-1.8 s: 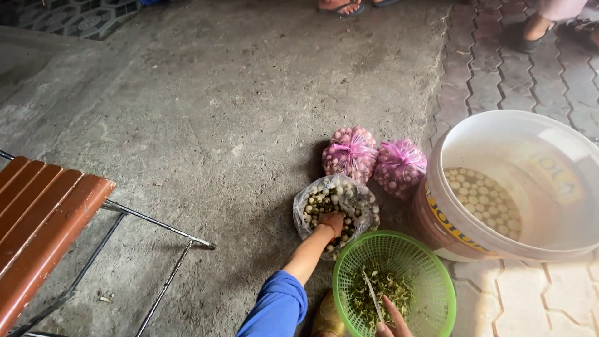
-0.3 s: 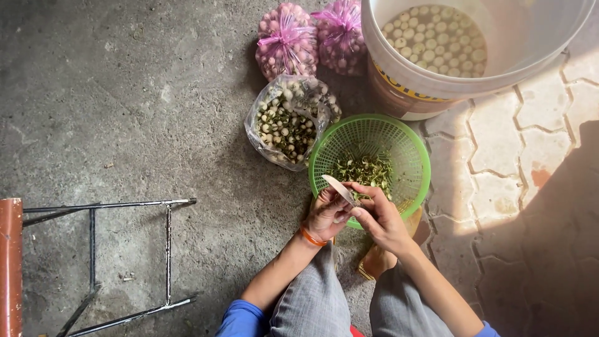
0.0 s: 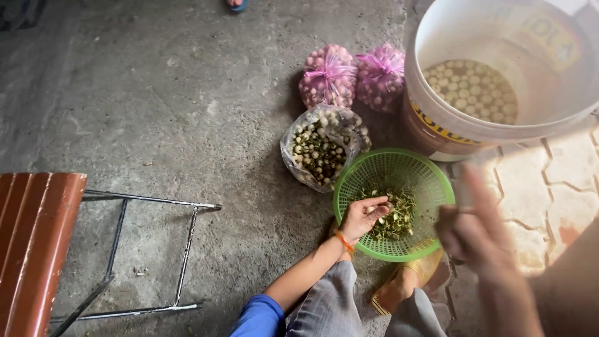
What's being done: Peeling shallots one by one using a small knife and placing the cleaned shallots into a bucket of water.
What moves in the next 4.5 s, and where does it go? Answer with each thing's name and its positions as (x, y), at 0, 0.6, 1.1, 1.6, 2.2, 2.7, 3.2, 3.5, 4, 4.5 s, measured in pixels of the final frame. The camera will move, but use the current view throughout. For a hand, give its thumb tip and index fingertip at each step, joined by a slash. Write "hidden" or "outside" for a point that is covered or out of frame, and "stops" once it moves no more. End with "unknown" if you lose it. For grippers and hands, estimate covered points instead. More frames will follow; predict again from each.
small knife with dark handle: (378, 222) (381, 222) (384, 222) (368, 216) (371, 220) (393, 229) (388, 231) (391, 225) (371, 222) (371, 224)
handful of small white shallots: hidden hidden (313, 155) (362, 206) (362, 226) (373, 223) (334, 199) (305, 161) (325, 189) (356, 216)
left hand: (381, 209)/(386, 197) (321, 153)/(321, 145) (320, 154)/(318, 153) (363, 211)/(367, 201) (371, 225)/(374, 214) (369, 224)/(374, 212) (327, 185)/(336, 186) (310, 163)/(310, 160) (336, 183)/(339, 177) (367, 213)/(372, 210)
right hand: (454, 223)/(460, 170) (449, 232)/(440, 184) (384, 221)/(376, 203) (371, 225)/(373, 197) (376, 233)/(375, 213) (393, 235)/(386, 211) (391, 235)/(384, 210) (391, 226)/(386, 206) (372, 227)/(371, 201) (374, 236)/(376, 211)

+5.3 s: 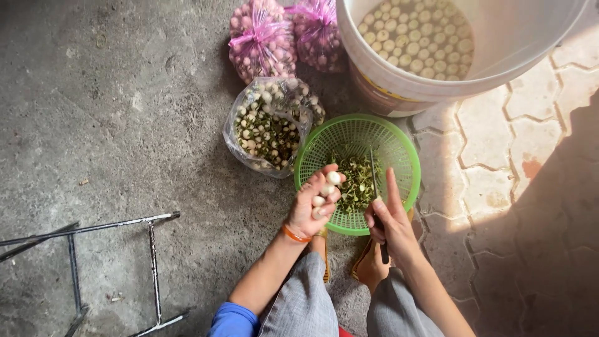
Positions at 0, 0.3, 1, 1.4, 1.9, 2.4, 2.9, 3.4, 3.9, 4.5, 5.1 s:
small knife with dark handle: (378, 204) (372, 209) (365, 203) (353, 200) (346, 201) (350, 203) (368, 208) (360, 200) (334, 204) (362, 204) (349, 220)
handful of small white shallots: (326, 192) (395, 15) hidden hidden hidden hidden hidden hidden hidden hidden hidden
handful of small white shallots: hidden hidden hidden hidden (343, 190) (349, 201) (339, 197) (330, 193) (320, 189) (339, 198) (327, 199)
left hand: (326, 174)/(337, 163) outside (247, 154)/(244, 143) (283, 140)/(282, 134) (339, 195)/(344, 180) (350, 199)/(354, 192) (310, 178)/(308, 170) (263, 143)/(262, 133) (322, 197)/(327, 180) (338, 201)/(342, 186) (333, 209)/(332, 190)
right hand: (379, 201)/(385, 171) (370, 205)/(368, 178) (362, 197)/(359, 179) (350, 197)/(349, 173) (349, 210)/(349, 178) (358, 213)/(357, 197) (365, 201)/(378, 170) (357, 196)/(359, 174) (340, 216)/(336, 187) (366, 204)/(356, 194) (349, 220)/(341, 192)

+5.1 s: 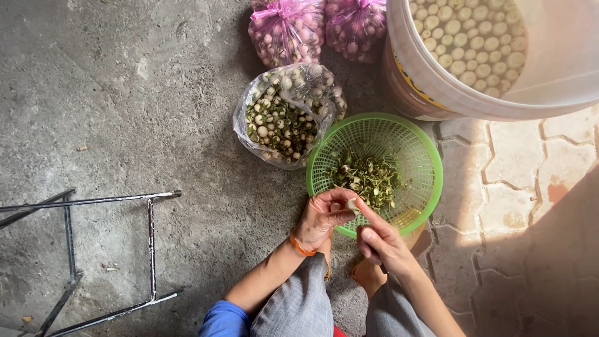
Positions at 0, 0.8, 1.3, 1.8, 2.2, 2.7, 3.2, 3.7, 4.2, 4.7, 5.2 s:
small knife with dark handle: (367, 229) (370, 215) (352, 216) (355, 215) (359, 219) (372, 221) (369, 213) (352, 214) (356, 219) (387, 218) (391, 225)
handful of small white shallots: (346, 205) (268, 130) (338, 202) (346, 212) (352, 204) (342, 204) (318, 183) (298, 165) (346, 204) (354, 216) (341, 198)
left hand: (352, 217)/(353, 195) (271, 138)/(269, 127) (338, 205)/(348, 185) (356, 215)/(361, 201) (348, 204)/(359, 194) (341, 208)/(347, 191) (266, 125)/(261, 116) (310, 160)/(310, 152) (354, 212)/(357, 193) (364, 219)/(370, 203) (340, 197)/(355, 182)
right hand: (368, 230)/(361, 197) (367, 210)/(370, 182) (354, 224)/(356, 184) (362, 227)/(362, 203) (368, 231)/(369, 197) (372, 221)/(365, 196) (365, 213)/(360, 189) (354, 214)/(351, 182) (362, 228)/(360, 199) (389, 218)/(379, 201) (392, 221)/(387, 197)

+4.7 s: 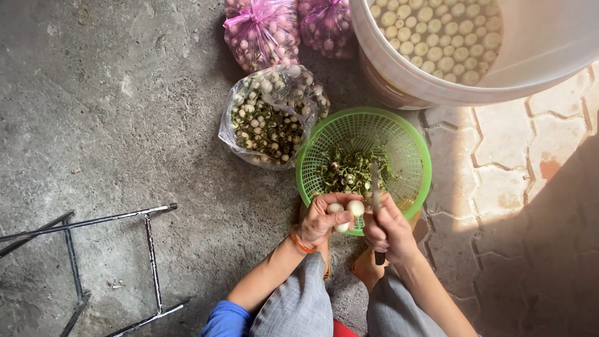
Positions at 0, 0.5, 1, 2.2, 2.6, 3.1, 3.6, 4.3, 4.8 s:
small knife with dark handle: (377, 212) (383, 218) (381, 206) (387, 220) (381, 225) (379, 233) (384, 225) (384, 228) (375, 227)
handful of small white shallots: (344, 213) (330, 196) (342, 178) (357, 216) (353, 211) (352, 214) (353, 213) hidden hidden
left hand: (354, 214)/(359, 198) (329, 195)/(341, 179) (347, 184)/(348, 176) (370, 213)/(374, 201) (357, 202)/(363, 196) (356, 199)/(363, 198) (356, 198)/(361, 194) (274, 79)/(233, 34) (230, 91)/(231, 78)
right hand: (379, 211)/(367, 195) (383, 214)/(376, 191) (386, 215)/(394, 185) (392, 219)/(379, 197) (381, 221)/(373, 197) (381, 232)/(374, 199) (389, 225)/(378, 198) (384, 214)/(373, 198) (372, 210)/(364, 200)

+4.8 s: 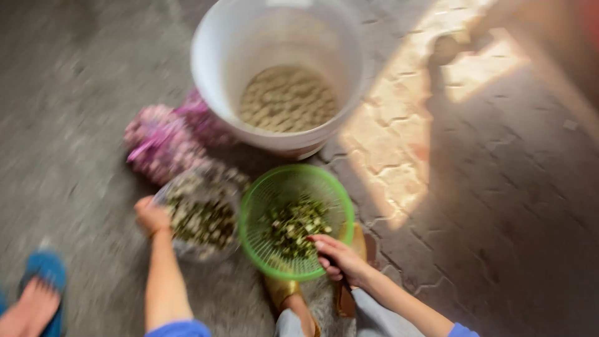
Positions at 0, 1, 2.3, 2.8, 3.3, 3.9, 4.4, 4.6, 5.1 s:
small knife with dark handle: (328, 259) (323, 253) (328, 252) (328, 259) (314, 246) (302, 263) (327, 255) (326, 261) (327, 252)
handful of small white shallots: hidden hidden (308, 256) (277, 259) (218, 254) (288, 267) (303, 260) (304, 262) (268, 261)
left hand: (157, 210)/(153, 199) (218, 223)/(214, 217) (311, 261)/(305, 245) (277, 255)/(273, 239) (232, 245)/(223, 237) (298, 261)/(294, 249) (302, 254)/(307, 245) (300, 254)/(306, 245) (229, 247)/(224, 242)
right hand: (317, 246)/(308, 242) (320, 251)/(310, 238) (329, 252)/(317, 243) (325, 249)/(312, 234) (316, 254)/(316, 222) (312, 270)/(298, 249) (327, 257)/(311, 244) (325, 263)/(310, 246) (327, 250)/(318, 233)

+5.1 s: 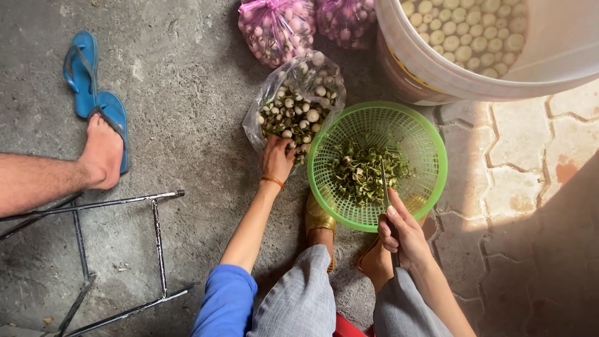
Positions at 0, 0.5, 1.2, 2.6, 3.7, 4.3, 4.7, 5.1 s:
small knife with dark handle: (388, 212) (364, 221) (363, 217) (370, 215) (368, 221) (377, 221) (374, 212) (366, 204)
handful of small white shallots: (328, 187) (298, 168) (349, 208) (280, 143) (353, 213) (342, 213) (308, 120) (301, 117)
left hand: (292, 150)/(290, 143) (301, 165)/(300, 152) (357, 210)/(358, 197) (292, 142)/(288, 131) (358, 208)/(365, 198) (348, 204)/(359, 192) (310, 126)/(311, 114) (307, 121)/(304, 113)
right hand: (391, 211)/(390, 189) (367, 217)/(362, 188) (367, 227)/(363, 198) (369, 218)/(374, 182) (378, 231)/(373, 199) (381, 222)/(375, 194) (374, 217)/(372, 190) (369, 213)/(362, 194)

